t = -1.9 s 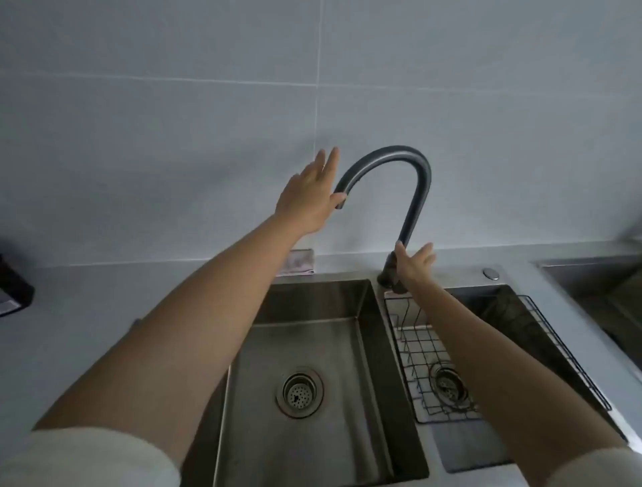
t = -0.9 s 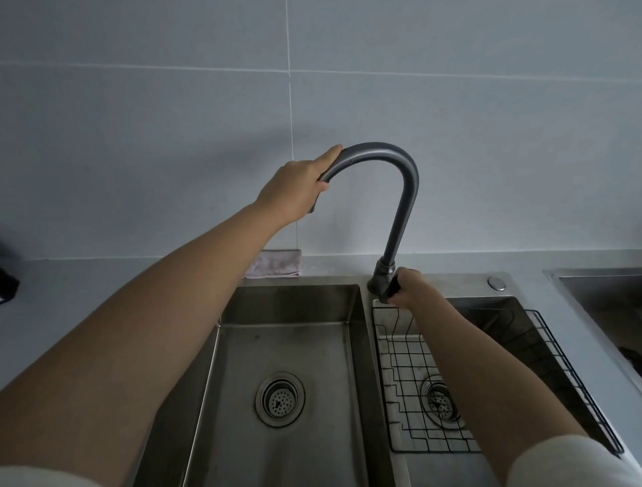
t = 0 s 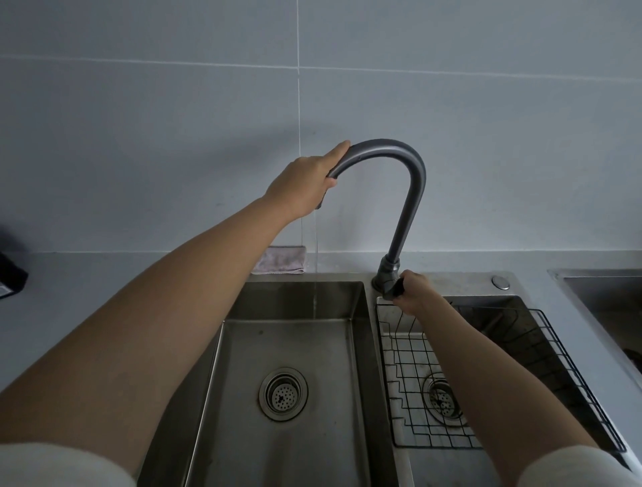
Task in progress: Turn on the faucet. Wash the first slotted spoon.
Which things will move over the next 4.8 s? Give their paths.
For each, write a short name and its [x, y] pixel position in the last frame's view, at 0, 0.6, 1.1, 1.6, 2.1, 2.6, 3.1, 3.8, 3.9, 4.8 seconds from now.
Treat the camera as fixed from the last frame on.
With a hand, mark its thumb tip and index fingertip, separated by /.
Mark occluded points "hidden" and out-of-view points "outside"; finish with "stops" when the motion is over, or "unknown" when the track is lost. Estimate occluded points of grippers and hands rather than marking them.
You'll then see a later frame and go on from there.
long twisted metal spoon with fork end: hidden [107, 366] [107, 366] [107, 366] [89, 383] [119, 351] [216, 301] [255, 264] [256, 264] [271, 252]
left hand: [333, 175]/[347, 136] [278, 239]/[262, 194] [115, 343]/[84, 317] [115, 418]/[91, 417] [112, 443]/[108, 426] [125, 364]/[134, 351] [192, 345]/[201, 327] [221, 304]/[236, 286] [222, 303]/[236, 286] [229, 290]/[248, 275]
right hand: [397, 276]/[390, 277] [327, 257]/[358, 219] [185, 306]/[198, 258] [137, 351]/[121, 348] [157, 373]/[142, 372] [188, 351]/[168, 346] [298, 278]/[302, 281] [322, 254]/[315, 252] [315, 254]/[315, 251] [304, 248]/[303, 246]

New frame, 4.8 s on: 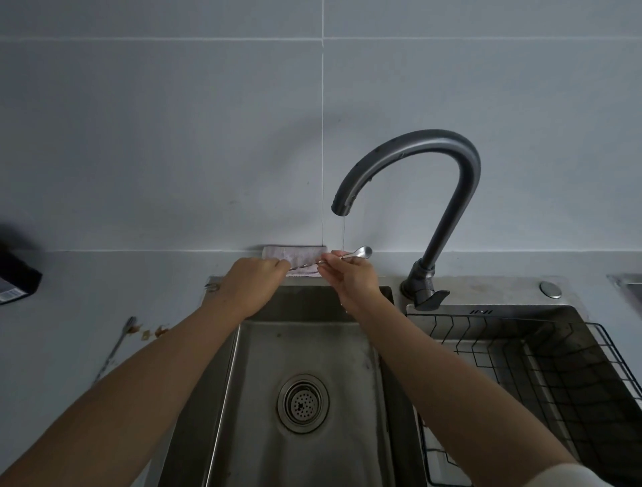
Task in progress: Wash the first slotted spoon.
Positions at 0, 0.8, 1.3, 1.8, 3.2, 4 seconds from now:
long twisted metal spoon with fork end: [291, 268] [283, 275] [267, 278] [266, 276] [270, 270] [271, 262]
left hand: [244, 303]/[264, 287] [235, 314]/[254, 293] [220, 305]/[237, 294] [237, 284]/[244, 282] [235, 295]/[252, 282] [241, 287]/[254, 280]
right hand: [327, 256]/[326, 254] [343, 250]/[331, 255] [332, 256]/[333, 256] [339, 247]/[332, 253] [329, 254]/[336, 252] [344, 238]/[338, 245]

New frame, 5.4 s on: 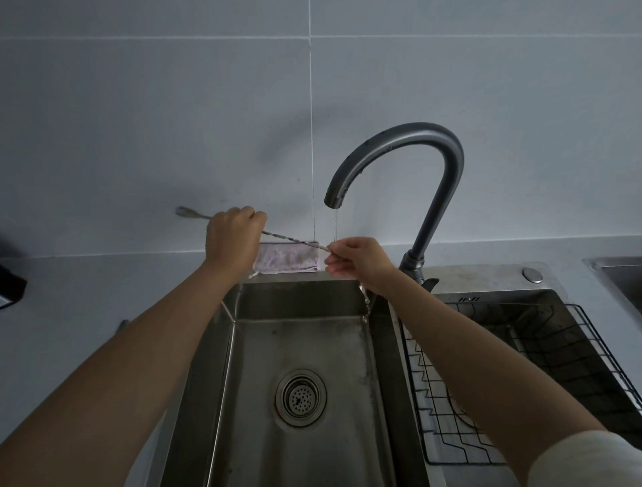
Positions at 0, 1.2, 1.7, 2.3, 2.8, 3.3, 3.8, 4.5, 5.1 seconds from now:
long twisted metal spoon with fork end: [266, 233] [333, 187] [339, 200] [351, 176] [353, 178] [337, 218] [336, 236] [313, 280] [284, 290]
left hand: [234, 243]/[245, 241] [342, 236]/[341, 229] [335, 234]/[340, 240] [339, 243]/[338, 239] [338, 257]/[337, 249] [323, 283]/[325, 284] [319, 311]/[319, 315] [286, 335]/[289, 333] [244, 332]/[247, 342]
right hand: [331, 246]/[324, 253] [332, 267]/[331, 272] [329, 228]/[327, 223] [339, 208]/[335, 205] [339, 206]/[339, 198] [327, 231]/[324, 238] [327, 235]/[325, 241] [325, 242]/[321, 251] [328, 239]/[319, 250]

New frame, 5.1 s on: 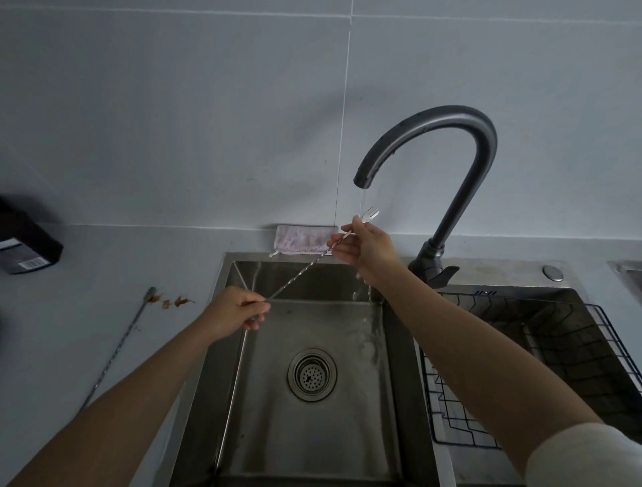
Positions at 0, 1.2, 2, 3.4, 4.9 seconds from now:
long twisted metal spoon with fork end: [307, 267] [282, 251] [290, 246] [320, 240] [347, 223]
left hand: [266, 304]/[270, 313] [228, 273]/[230, 264] [242, 269]/[242, 265] [277, 269]/[278, 267] [315, 262]/[315, 262]
right hand: [353, 220]/[343, 230] [358, 218]/[348, 217] [375, 206]/[356, 212] [358, 208]/[350, 218] [347, 209]/[335, 210]

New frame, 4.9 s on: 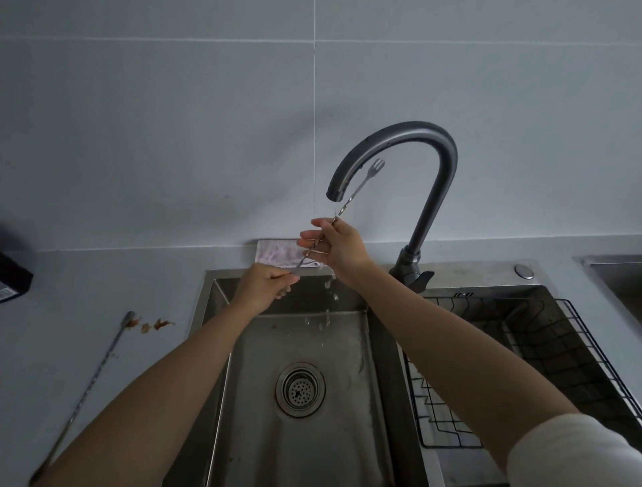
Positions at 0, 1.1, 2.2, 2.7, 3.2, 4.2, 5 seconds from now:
long twisted metal spoon with fork end: [324, 235] [371, 146] [359, 150] [339, 177] [337, 257] [349, 359] [363, 386]
left hand: [294, 276]/[295, 275] [342, 220]/[343, 220] [338, 227]/[341, 235] [336, 255]/[336, 258] [339, 322]/[340, 327] [348, 438]/[343, 440] unknown
right hand: [323, 222]/[311, 224] [350, 181]/[348, 170] [350, 183]/[342, 173] [328, 215]/[326, 206] [330, 227]/[325, 227] [352, 345]/[344, 342] [369, 382]/[367, 380]

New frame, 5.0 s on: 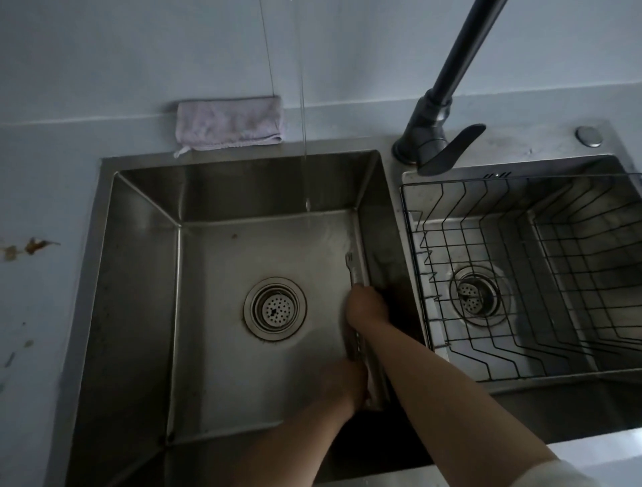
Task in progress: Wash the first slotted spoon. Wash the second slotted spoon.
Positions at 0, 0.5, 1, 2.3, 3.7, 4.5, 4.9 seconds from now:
long twisted metal spoon with fork end: [360, 336] [341, 469] stops
long twisted metal spoon with fork end: outside outside outside outside [149, 57] [173, 59] [184, 62]
right hand: [362, 296]/[359, 292] [319, 289]/[333, 276] [91, 315]/[147, 216] outside [314, 3]/[275, 8] outside outside/[243, 17]

